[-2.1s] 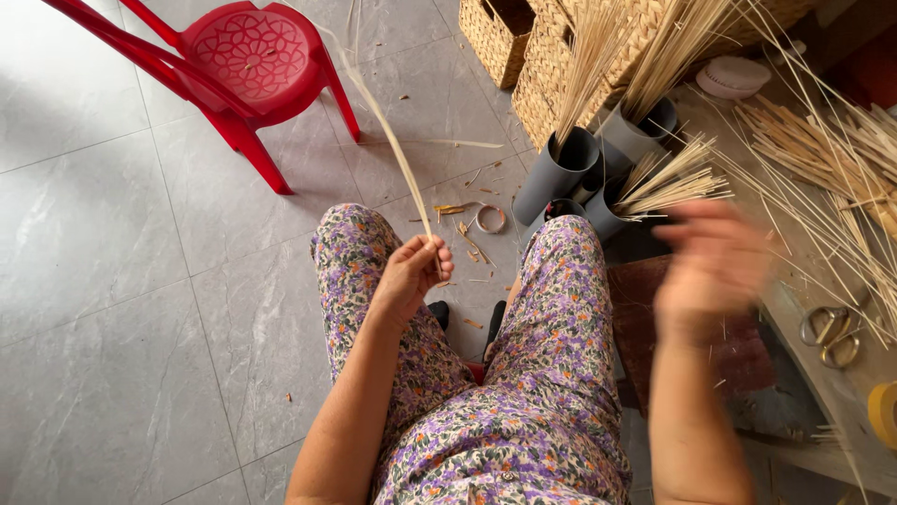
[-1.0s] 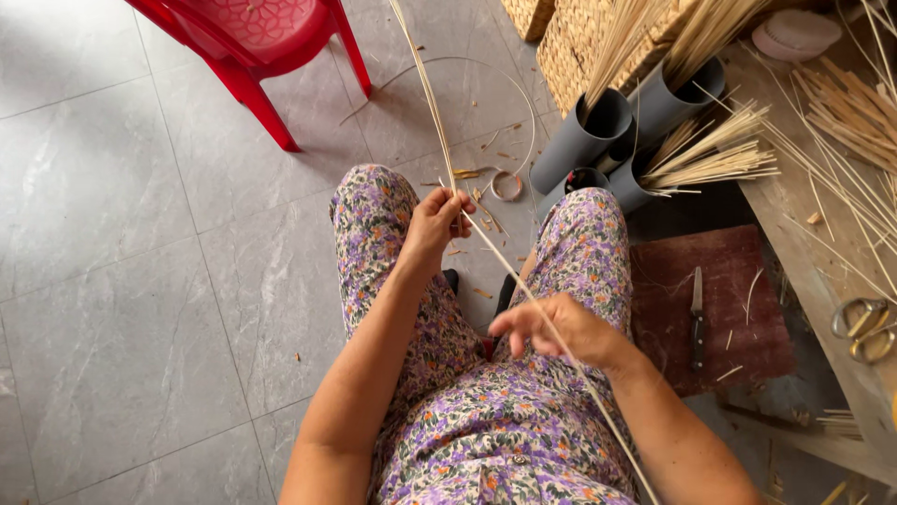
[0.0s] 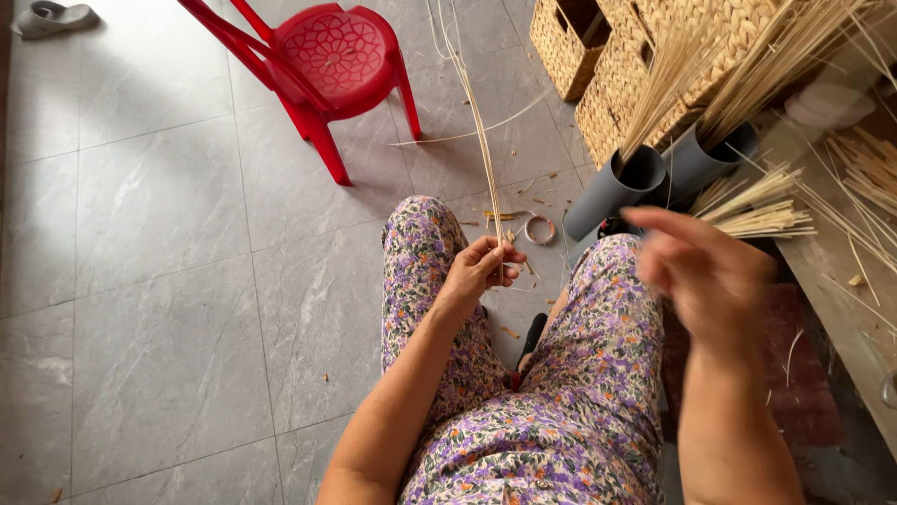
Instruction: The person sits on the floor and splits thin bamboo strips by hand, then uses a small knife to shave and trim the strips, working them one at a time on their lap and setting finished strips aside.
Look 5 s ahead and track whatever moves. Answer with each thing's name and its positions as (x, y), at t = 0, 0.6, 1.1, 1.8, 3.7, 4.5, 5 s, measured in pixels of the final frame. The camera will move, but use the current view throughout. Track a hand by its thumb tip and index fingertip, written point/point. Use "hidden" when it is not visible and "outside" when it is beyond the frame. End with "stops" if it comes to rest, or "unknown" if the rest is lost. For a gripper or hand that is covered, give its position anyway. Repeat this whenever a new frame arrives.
bundle of thin bamboo strips: (484, 143) (509, 185) (516, 186) (513, 163) (450, 157) (493, 132) (458, 136)
single thin bamboo strip: (519, 112) (542, 164) (535, 159) (541, 149) hidden hidden hidden
small bunch of bamboo strips: hidden hidden hidden outside outside (656, 91) (753, 145)
left hand: (499, 245)/(509, 250) (517, 271)/(528, 277) (517, 275)/(532, 279) (507, 284)/(518, 289) (479, 251)/(487, 251) (543, 244)/(558, 243) (492, 253)/(498, 260)
right hand: (678, 252)/(649, 220) (519, 195)/(510, 196) (513, 189)/(505, 189) (503, 228)/(500, 237) outside (560, 129)/(538, 147) outside

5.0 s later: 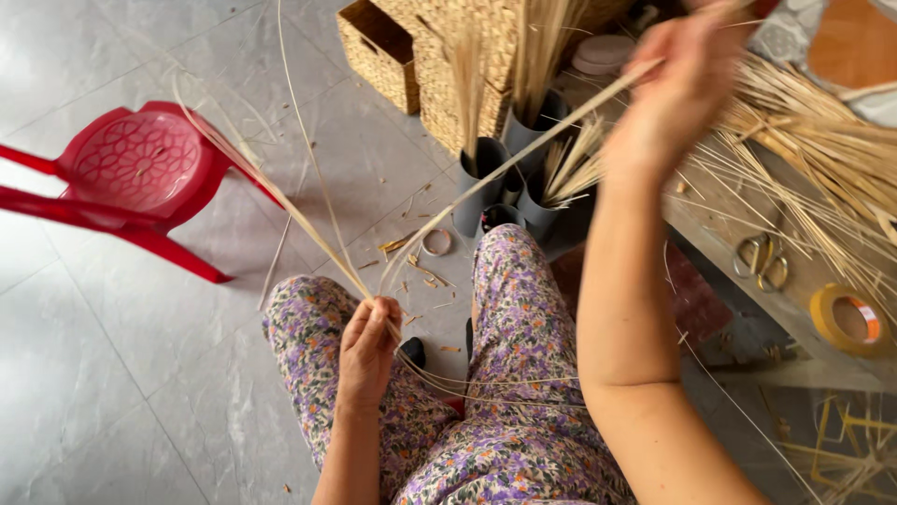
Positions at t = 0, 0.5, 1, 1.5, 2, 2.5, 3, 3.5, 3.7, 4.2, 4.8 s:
bundle of thin bamboo strips: (294, 215) (280, 230) (278, 224) (291, 230) (388, 231) (389, 246) (397, 247) stops
small bunch of bamboo strips: (519, 157) (346, 189) (327, 214) (448, 222) (432, 268) hidden hidden hidden hidden hidden hidden
left hand: (378, 308)/(388, 311) (378, 317)/(389, 316) (360, 269)/(368, 263) (350, 260)/(357, 253) (435, 305)/(448, 312) (423, 283)/(437, 284) (430, 283)/(444, 289) (424, 281)/(439, 288) (423, 281)/(436, 287) (426, 283)/(439, 289) (430, 284)/(442, 291)
right hand: (728, 7)/(690, 5) (335, 4)/outside (421, 314)/(406, 315) (466, 252)/(452, 268) (419, 193)/(404, 205) (467, 300)/(461, 317) (468, 322)/(472, 335) (475, 323)/(486, 337) (480, 328)/(488, 341) (478, 339)/(469, 358) (471, 350)/(470, 362)

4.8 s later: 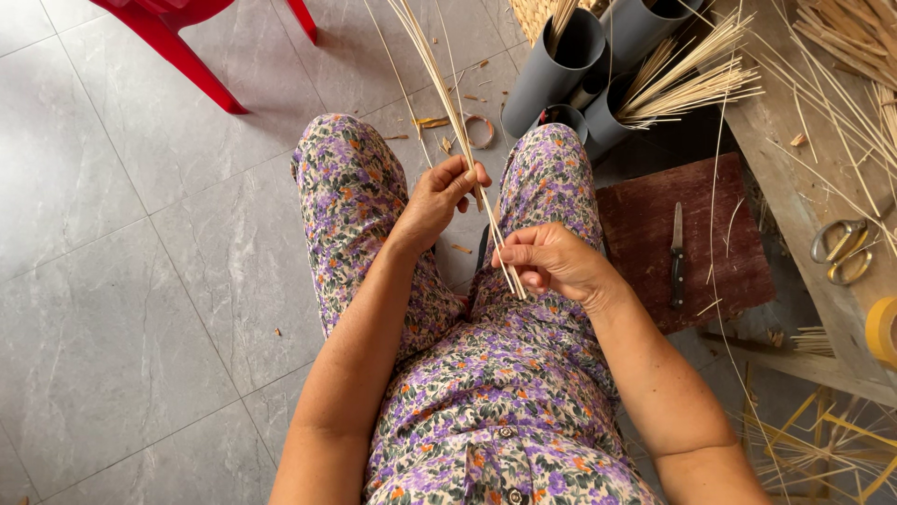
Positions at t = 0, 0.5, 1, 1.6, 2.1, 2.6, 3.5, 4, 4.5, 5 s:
bundle of thin bamboo strips: (454, 121) (430, 96) (436, 101) (474, 112) (475, 111) (459, 83) (546, 102) (625, 61) (543, 48) (426, 44)
long thin bamboo strip: (712, 260) (712, 260) (712, 260) (712, 260) (712, 260) (712, 260) (712, 260) (712, 260) (712, 260) (841, 270)
left hand: (474, 170)/(485, 181) (469, 164)/(484, 170) (477, 179)/(488, 191) (490, 195)/(503, 191) (497, 203)/(509, 195) (521, 189)/(528, 188) (662, 224)/(666, 219) (647, 209)/(650, 206) (542, 127)/(552, 148) (439, 104)/(445, 119)
right hand: (504, 253)/(498, 265) (529, 209)/(531, 212) (548, 203)/(548, 201) (505, 207)/(507, 212) (502, 215)/(500, 219) (529, 213)/(530, 208) (626, 235)/(635, 228) (629, 227)/(633, 220) (649, 242)/(656, 233) (687, 288)/(697, 287)

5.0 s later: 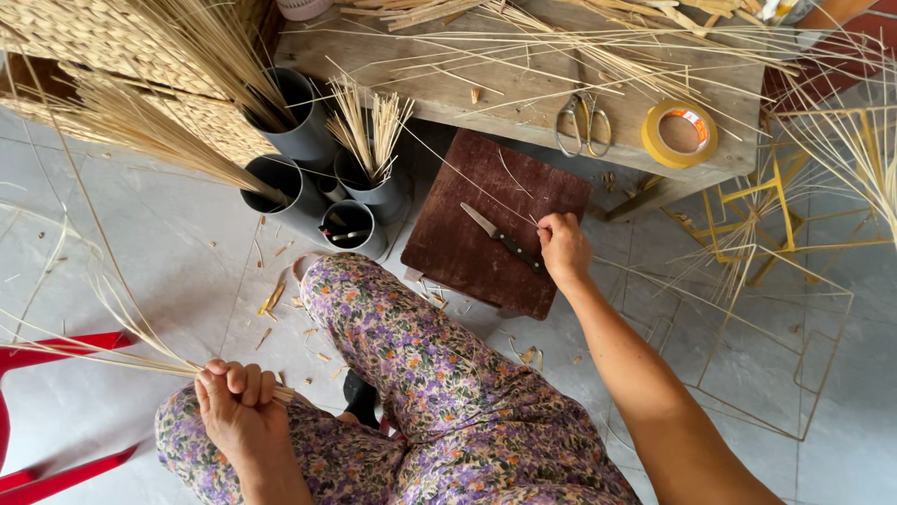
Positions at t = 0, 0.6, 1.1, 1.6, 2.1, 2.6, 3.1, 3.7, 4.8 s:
bundle of thin bamboo strips: (140, 358) (148, 343) (132, 363) (142, 356) (157, 335) (149, 337) (169, 318) (172, 299) (178, 293)
long thin bamboo strip: (540, 224) (474, 110) (473, 126) (445, 192) (439, 273) (540, 81) hidden hidden hidden
handful of long bamboo strips: hidden hidden hidden hidden hidden (595, 38) (595, 38) (587, 14) (548, 6)
left hand: (205, 369)/(220, 373) (207, 367)/(226, 370) (189, 385)/(214, 385) (203, 379)/(236, 379) (229, 377)/(255, 380) (220, 372)/(245, 372) (232, 356)/(255, 356) (241, 341)/(265, 341) (246, 338)/(270, 338)
right hand: (539, 230)/(544, 224) (575, 155)/(576, 149) (578, 112)/(581, 110) (528, 166)/(529, 168) (440, 204)/(436, 204) (626, 102)/(627, 100) (625, 60)/(619, 35) (639, 25)/(636, 21) outside

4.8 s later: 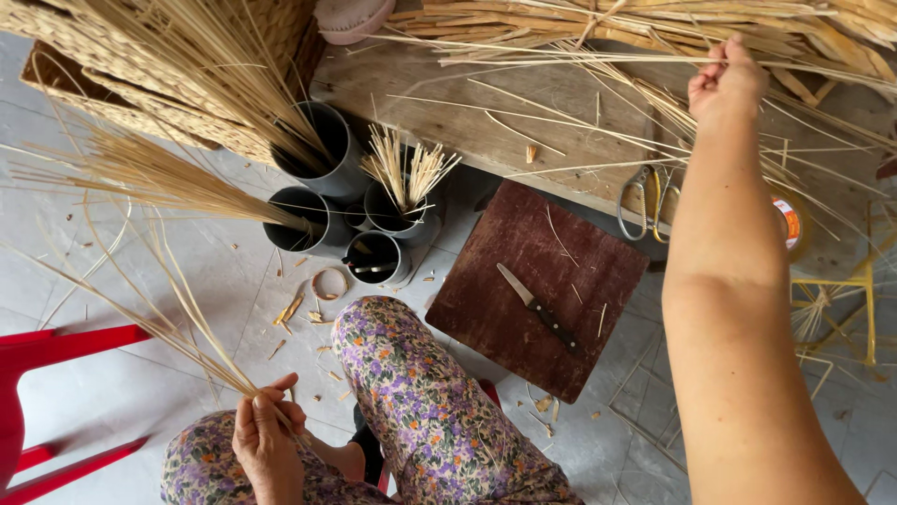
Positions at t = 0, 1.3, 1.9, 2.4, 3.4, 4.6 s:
bundle of thin bamboo strips: (189, 344) (95, 436) (71, 468) (98, 445) (123, 398) (172, 389)
handful of long bamboo strips: (631, 58) (499, 291) outside outside (242, 498) (309, 489)
left hand: (255, 394)/(280, 394) (194, 457)/(222, 453) (181, 480)/(199, 476) (185, 466)/(207, 468) (184, 413)/(204, 418) (248, 411)/(263, 421)
right hand: (742, 24)/(726, 37) outside (139, 436)/(17, 396) (239, 449)/(172, 404) (288, 456)/(242, 399) (368, 422)/(368, 424)

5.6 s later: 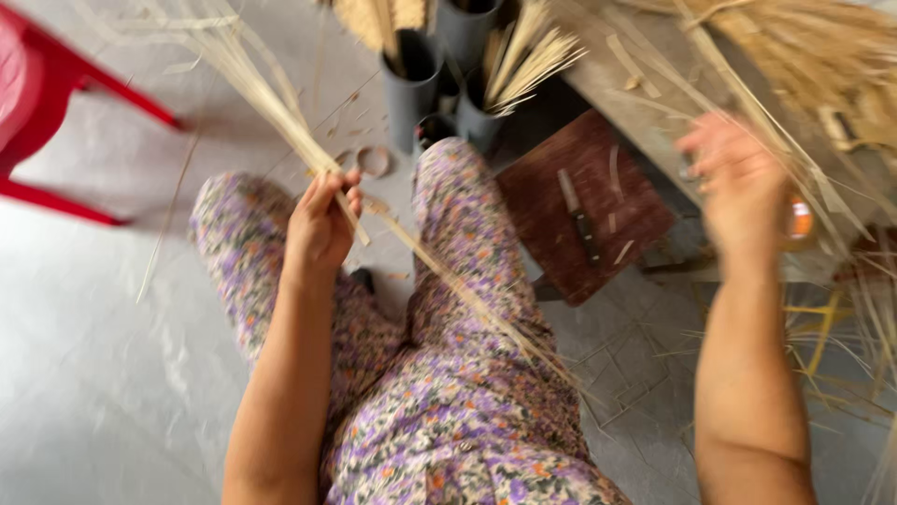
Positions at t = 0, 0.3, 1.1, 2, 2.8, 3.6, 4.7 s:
bundle of thin bamboo strips: (287, 123) (280, 136) (346, 138) (339, 143) (344, 152) stops
handful of long bamboo strips: (435, 267) (410, 241) (401, 221) hidden hidden hidden hidden
left hand: (333, 177)/(337, 178) (311, 170)/(324, 177) (371, 199)/(382, 205) (363, 192)/(379, 202) (369, 195)/(389, 201) (358, 193)/(378, 199) (360, 195)/(378, 204)
right hand: (707, 143)/(700, 163) (446, 284)/(438, 272) (355, 140)/(347, 140) (422, 182)/(417, 193) (388, 242)/(399, 243) (409, 237)/(419, 241) (417, 246)/(423, 252)

